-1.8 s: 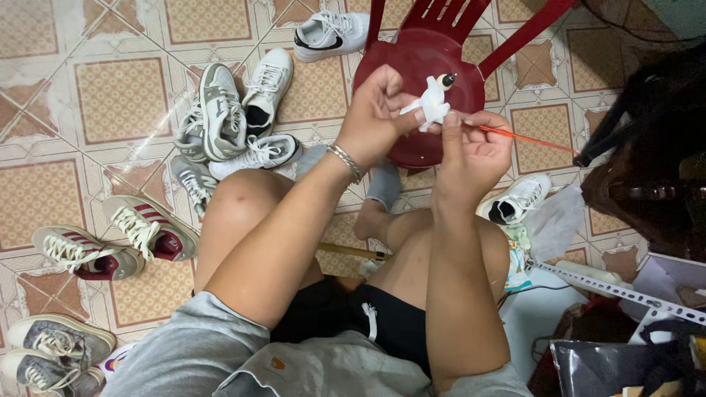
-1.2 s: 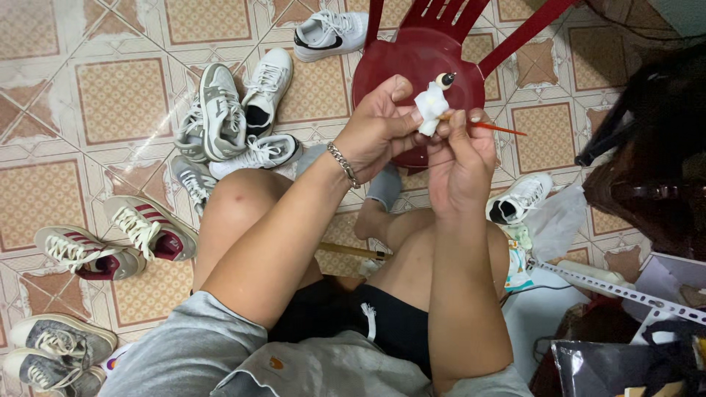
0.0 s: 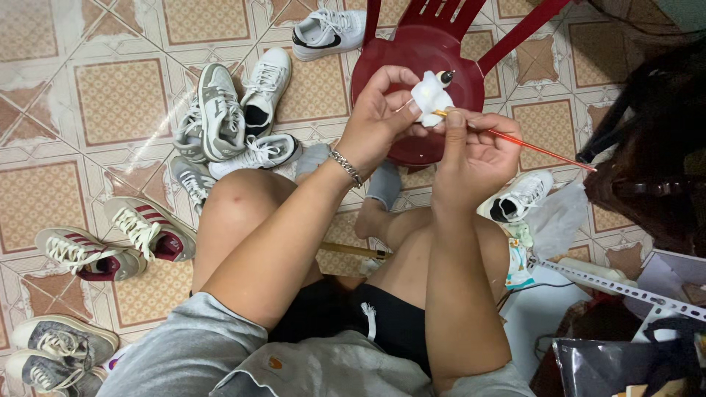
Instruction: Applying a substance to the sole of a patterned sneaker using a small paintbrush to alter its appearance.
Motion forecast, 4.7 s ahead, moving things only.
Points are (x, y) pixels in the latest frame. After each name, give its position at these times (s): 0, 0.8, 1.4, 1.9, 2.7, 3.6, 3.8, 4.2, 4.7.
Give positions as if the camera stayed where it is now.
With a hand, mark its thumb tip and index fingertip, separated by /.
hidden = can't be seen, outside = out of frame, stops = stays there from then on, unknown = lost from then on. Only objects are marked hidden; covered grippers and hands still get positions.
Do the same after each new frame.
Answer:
orange-handled paintbrush: (509, 138) (497, 128) (495, 129) (491, 128) (476, 132) (480, 132) (479, 132) (475, 130) (486, 125)
crumpled white tissue: (430, 97) (424, 102) (419, 95) (415, 97) (414, 97) (410, 94) (409, 95) (412, 96) (417, 97)
left hand: (423, 106)/(416, 85) (423, 112)/(403, 97) (417, 103)/(396, 94) (413, 105)/(391, 101) (407, 103)/(388, 112) (401, 98)/(383, 108) (402, 102)/(384, 115) (401, 103)/(387, 121) (415, 103)/(396, 109)
right hand: (459, 114)/(477, 124) (447, 114)/(469, 121) (451, 110)/(453, 110) (450, 108)/(445, 114) (451, 105)/(439, 122) (449, 109)/(443, 115) (448, 109)/(442, 118) (450, 110)/(441, 117) (442, 109)/(452, 100)

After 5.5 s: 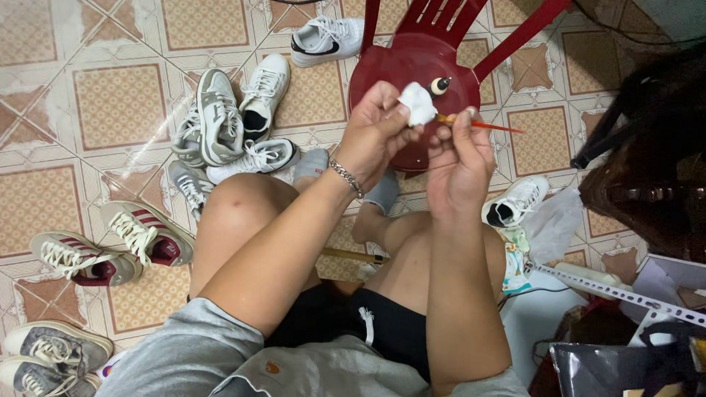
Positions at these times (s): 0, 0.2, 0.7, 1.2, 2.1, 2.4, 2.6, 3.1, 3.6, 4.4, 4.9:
orange-handled paintbrush: (477, 125) (487, 127) (496, 133) (475, 123) (492, 136) (487, 132) (486, 136) (481, 140) (465, 130) (503, 148) (496, 144)
left hand: (409, 106)/(391, 106) (403, 103)/(386, 100) (416, 111)/(404, 99) (417, 119)/(398, 119) (415, 110)/(400, 90) (417, 113)/(399, 90) (418, 113)/(401, 92) (410, 107)/(392, 109) (413, 107)/(394, 104) (408, 105)/(396, 96) (402, 101)/(395, 77)
right hand: (467, 115)/(459, 116) (471, 116)/(471, 112) (445, 115)/(458, 114) (448, 116)/(450, 112) (437, 117)/(450, 117) (439, 118)/(448, 117) (436, 118)/(446, 119) (431, 119)/(441, 120) (447, 118)/(448, 117) (459, 115)/(474, 117) (460, 124)/(485, 121)

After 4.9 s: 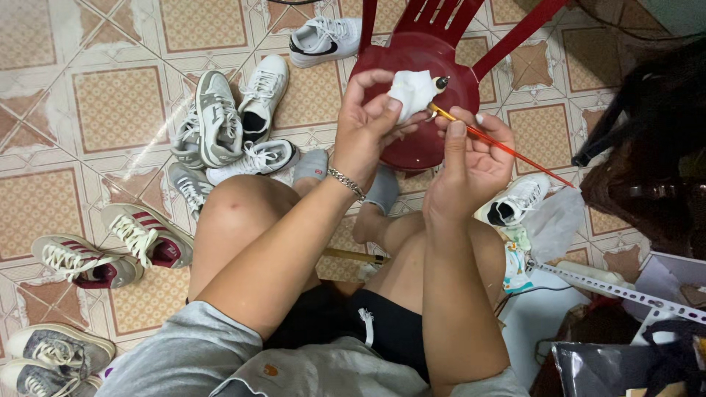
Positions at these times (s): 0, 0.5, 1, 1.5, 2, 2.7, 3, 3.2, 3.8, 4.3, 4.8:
orange-handled paintbrush: (494, 143) (490, 135) (478, 128) (501, 139) (524, 137) (568, 147) (565, 154) (560, 153) (578, 147) (584, 146) (552, 128)
crumpled white tissue: (411, 94) (418, 92) (425, 96) (422, 100) (406, 95) (401, 110) (398, 127) (401, 124) (389, 120) stops
small cup of cream paint: hidden hidden hidden hidden (431, 115) (431, 115) (431, 115) (431, 115) (431, 115) (454, 102) (455, 130)
left hand: (399, 101)/(391, 77) (422, 117)/(425, 102) (414, 109)/(424, 112) (404, 104)/(427, 101) (397, 102)/(411, 86) (401, 114)/(387, 99) (397, 130)/(386, 115) (397, 129)/(392, 114) (430, 130)/(426, 105) (453, 114)/(446, 84) (449, 143)/(441, 96)
right hand: (458, 124)/(483, 120) (457, 125)/(477, 116) (458, 122)/(470, 114) (470, 122)/(486, 124) (496, 120)/(509, 115) (555, 128)/(555, 120) (555, 134)/(552, 123) (550, 135)/(547, 124) (567, 134)/(564, 123) (568, 133)/(586, 124) (554, 127)/(565, 112)

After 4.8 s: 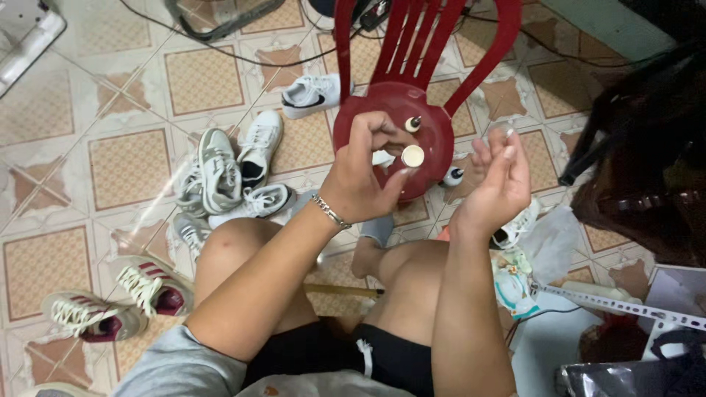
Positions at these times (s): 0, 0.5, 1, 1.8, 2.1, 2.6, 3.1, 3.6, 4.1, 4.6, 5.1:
orange-handled paintbrush: (505, 149) (519, 116) (461, 128) (444, 130) (446, 130) (442, 135) stops
small cup of cream paint: (411, 157) (381, 143) (383, 140) stops
left hand: (409, 168)/(394, 130) (382, 160)/(361, 120) (382, 155)/(359, 115) (385, 153)/(357, 114) (385, 148)/(357, 113) stops
right hand: (505, 148)/(515, 134) (520, 113)/(504, 106) (448, 118)/(441, 116) (430, 119)/(419, 118) (428, 120)/(419, 119) (427, 123)/(418, 120) (426, 125)/(416, 122) (423, 126)/(414, 124) stops

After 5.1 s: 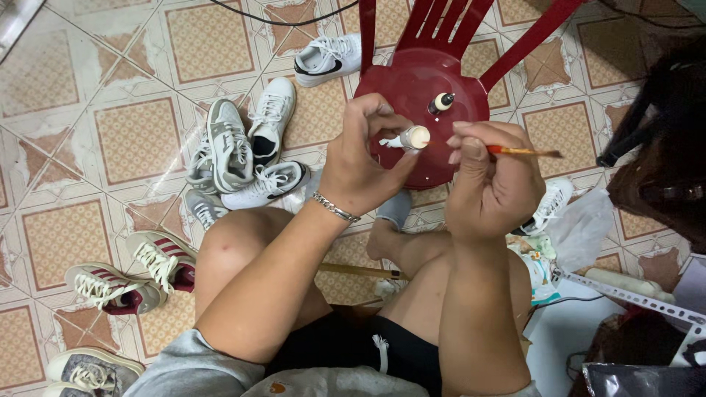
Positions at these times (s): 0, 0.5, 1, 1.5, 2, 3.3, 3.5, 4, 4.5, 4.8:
orange-handled paintbrush: (493, 149) (488, 152) (491, 148) (498, 153) (497, 151) (549, 128) (547, 125) (556, 127) stops
crumpled white tissue: (390, 142) (390, 142) (390, 142) (390, 142) (390, 142) (390, 142) (390, 142) (390, 142) (407, 142) (416, 141)
small cup of cream paint: (416, 138) (415, 138) (413, 137) (412, 134) (414, 137) (416, 136) (423, 138) (438, 135) (429, 129) (429, 129)
left hand: (414, 147)/(387, 115) (413, 148)/(389, 115) (412, 146)/(390, 117) (411, 141)/(385, 122) (412, 146)/(387, 122) (418, 151)/(390, 119) (424, 150)/(403, 124) (436, 147)/(430, 128) (428, 145)/(421, 122) (404, 155)/(399, 137)
right hand: (474, 134)/(456, 130) (472, 134)/(454, 134) (474, 131)/(456, 133) (477, 137)/(461, 135) (475, 135)/(457, 135) (566, 118)/(543, 113) (584, 119)/(563, 113) (596, 126)/(578, 118) (592, 126)/(572, 117) (590, 125)/(571, 118)

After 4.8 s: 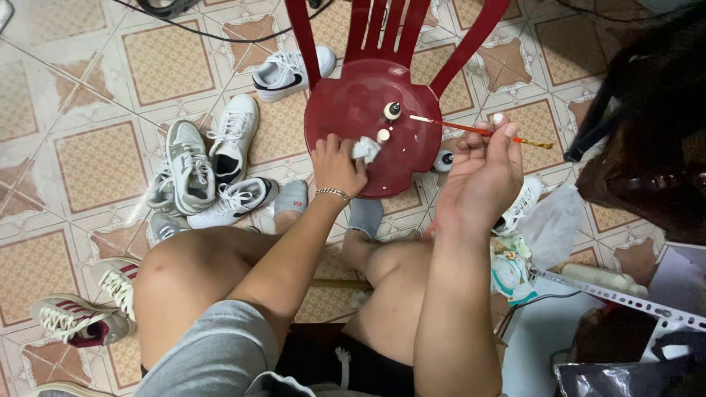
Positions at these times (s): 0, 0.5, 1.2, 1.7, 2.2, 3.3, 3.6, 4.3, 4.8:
orange-handled paintbrush: (481, 131) (467, 126) (441, 127) (431, 134) (439, 131) (439, 131) (432, 134) (427, 135) (422, 136)
crumpled white tissue: (365, 150) (374, 130) (338, 153) (324, 173) (314, 172) (236, 202) (266, 162) (284, 180) (288, 184)
left hand: (361, 163)/(354, 146) (371, 132)/(367, 123) (345, 143)/(361, 132) (353, 154)/(353, 139) (344, 150)/(347, 131) (280, 161)/(306, 165) (302, 150)/(312, 132) (340, 158)/(326, 143) (344, 157)/(322, 142)
right hand: (512, 127)/(495, 120) (495, 115)/(477, 109) (458, 115)/(445, 107) (446, 123)/(433, 114) (469, 120)/(454, 110) (476, 122)/(461, 111) (461, 129)/(451, 118) (427, 127)/(425, 119) (435, 122)/(424, 131)

